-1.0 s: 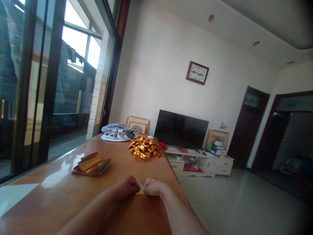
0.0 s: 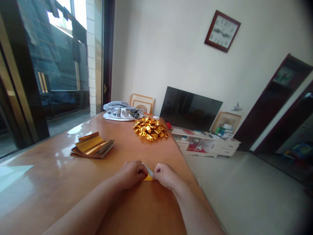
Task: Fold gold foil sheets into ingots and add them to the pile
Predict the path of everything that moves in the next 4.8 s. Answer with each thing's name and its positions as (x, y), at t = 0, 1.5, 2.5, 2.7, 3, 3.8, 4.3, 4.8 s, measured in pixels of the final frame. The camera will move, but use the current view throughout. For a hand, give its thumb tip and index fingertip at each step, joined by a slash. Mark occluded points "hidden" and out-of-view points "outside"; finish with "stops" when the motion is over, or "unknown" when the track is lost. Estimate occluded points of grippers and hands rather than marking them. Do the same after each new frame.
folded gold foil sheet: (149, 175) (147, 175) (143, 172) (143, 172) (143, 174) (143, 166) (145, 167) (147, 165)
left hand: (143, 176)/(147, 178) (143, 175)/(143, 174) (140, 175)/(142, 170) (140, 175)/(142, 170) (142, 174)/(143, 171) (144, 158)/(142, 155) (146, 159)/(144, 166) (146, 161)/(147, 165)
right hand: (154, 177)/(156, 177) (151, 174)/(153, 175) (151, 176)/(150, 174) (150, 176)/(149, 173) (149, 175)/(149, 174) (148, 167)/(151, 169) (151, 166)/(153, 168) (154, 164)/(155, 167)

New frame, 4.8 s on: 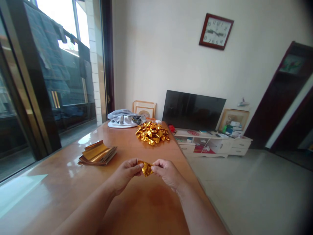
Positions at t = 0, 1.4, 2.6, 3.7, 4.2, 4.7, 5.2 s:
left hand: (145, 165)/(146, 169) (144, 163)/(145, 167) (149, 173)/(151, 172) (143, 163)/(144, 165) (148, 170)/(151, 168) stops
right hand: (152, 168)/(154, 171) (153, 168)/(153, 170) (152, 168)/(151, 170) (154, 165)/(151, 166) (153, 166)/(153, 170) (156, 163)/(155, 169) (156, 162)/(155, 167)

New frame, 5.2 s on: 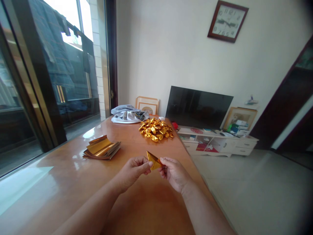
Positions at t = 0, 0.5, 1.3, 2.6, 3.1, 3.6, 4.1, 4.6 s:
folded gold foil sheet: (154, 162) (153, 163) (154, 164) (154, 163) (152, 164) (154, 166) (154, 169) (156, 167)
left hand: (153, 164)/(150, 172) (150, 160)/(149, 164) (150, 161)/(151, 161) (148, 158)/(149, 163) (148, 159)/(149, 164) (150, 159)/(150, 165) (151, 161)/(151, 167) (147, 157)/(150, 164)
right hand: (161, 159)/(159, 164) (160, 160)/(159, 166) (160, 160)/(158, 165) (161, 158)/(161, 166) (158, 163)/(158, 166) (160, 161)/(158, 166) (157, 164)/(156, 169) (158, 162)/(158, 168)

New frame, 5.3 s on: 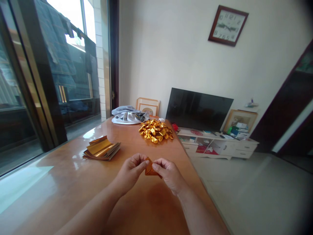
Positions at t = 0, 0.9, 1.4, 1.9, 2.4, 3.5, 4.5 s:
folded gold foil sheet: (150, 168) (152, 174) (153, 168) (153, 168) (151, 169) (151, 173) (151, 177)
left hand: (150, 162)/(149, 164) (151, 163)/(151, 165) (152, 163)/(148, 165) (153, 163)/(150, 164) (152, 165)/(149, 168) (153, 167)/(152, 169) (154, 167)/(152, 170)

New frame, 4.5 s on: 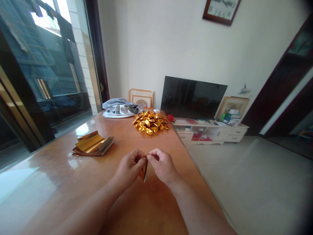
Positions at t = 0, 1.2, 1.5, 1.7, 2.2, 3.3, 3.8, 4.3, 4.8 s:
folded gold foil sheet: (144, 168) (143, 157) (142, 156) (141, 156) (141, 155) (147, 163) (147, 166) (147, 162) (147, 161)
left hand: (147, 159)/(145, 162) (143, 154)/(141, 155) (142, 152)/(139, 152) (142, 153)/(139, 153) (140, 151)/(140, 153) (145, 156)/(144, 158) (144, 155)/(144, 159) (147, 156)/(144, 159) (146, 155)/(146, 157)

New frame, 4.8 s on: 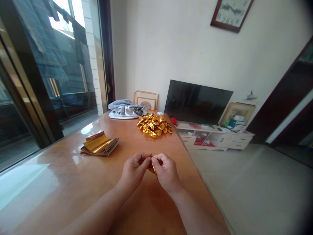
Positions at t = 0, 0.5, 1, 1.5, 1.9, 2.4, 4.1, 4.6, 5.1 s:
folded gold foil sheet: (152, 165) (151, 165) (150, 167) (151, 169) (150, 168) (148, 162) (150, 159) (150, 158) (152, 161)
left hand: (152, 159)/(152, 161) (151, 160)/(150, 162) (152, 156)/(150, 164) (152, 158)/(151, 160) (150, 156)/(149, 161) (144, 152)/(144, 157) (152, 158)/(150, 164) (153, 159)/(152, 162) (153, 159)/(152, 165)
right hand: (154, 159)/(153, 163) (154, 160)/(153, 164) (153, 159)/(151, 165) (153, 159)/(153, 163) (152, 160)/(153, 164) (155, 160)/(155, 164) (157, 158)/(155, 160) (157, 157)/(153, 157) (157, 157)/(155, 159)

